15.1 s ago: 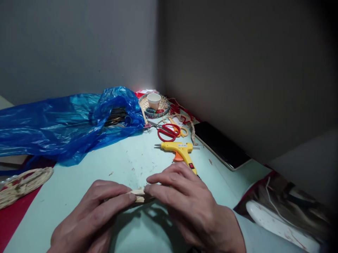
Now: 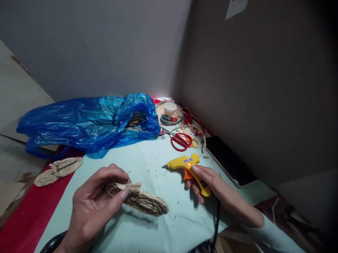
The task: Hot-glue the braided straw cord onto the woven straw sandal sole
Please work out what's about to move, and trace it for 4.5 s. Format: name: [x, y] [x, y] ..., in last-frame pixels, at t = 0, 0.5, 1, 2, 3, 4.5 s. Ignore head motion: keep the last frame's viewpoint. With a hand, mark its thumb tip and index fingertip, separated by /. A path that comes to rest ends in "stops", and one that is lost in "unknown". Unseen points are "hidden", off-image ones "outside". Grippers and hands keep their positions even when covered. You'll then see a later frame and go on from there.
woven straw sandal sole: [138, 198] [142, 202] [141, 198] [140, 192] [143, 185] [137, 186]
left hand: [126, 188]/[126, 180] [138, 190]/[140, 188] [136, 187]/[139, 183] [140, 171]/[141, 172] [126, 162]/[128, 156] [130, 170]/[123, 166]
right hand: [191, 165]/[189, 185] [150, 198]/[149, 190] [150, 188]/[147, 193] [146, 210]/[138, 180] [148, 201]/[139, 174] [137, 206]/[136, 171]

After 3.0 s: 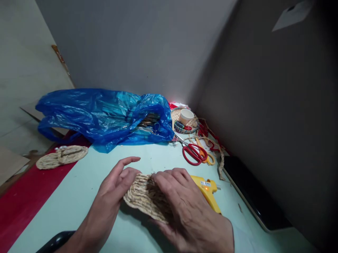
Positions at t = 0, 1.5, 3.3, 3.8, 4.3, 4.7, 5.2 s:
woven straw sandal sole: [151, 198] [144, 199] [154, 181] [155, 187] [154, 189] [155, 194] [161, 201]
left hand: [136, 165]/[137, 158] [140, 176]/[130, 168] [128, 172]/[126, 164] [126, 178]/[137, 170] [144, 185]/[151, 178] [148, 185]/[154, 178] [150, 187]/[149, 163]
right hand: [153, 220]/[148, 184] [140, 226]/[145, 179] [178, 178]/[180, 161] [186, 185]/[168, 181] [175, 197]/[159, 186] [170, 197]/[156, 180] [167, 196]/[165, 159]

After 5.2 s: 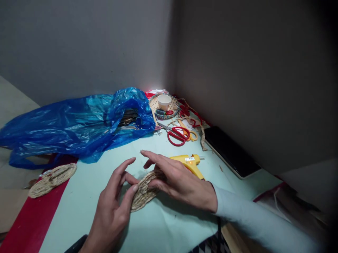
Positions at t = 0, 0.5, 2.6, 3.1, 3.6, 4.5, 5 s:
woven straw sandal sole: [147, 189] [145, 197] [152, 190] stops
left hand: [136, 181]/[131, 160] [105, 167]/[103, 147] unknown
right hand: [150, 183]/[142, 154] [149, 186]/[144, 146] [197, 216]/[202, 231] [218, 208]/[222, 232] [187, 193]/[195, 210] [115, 134]/[117, 128] [119, 111]/[122, 105]

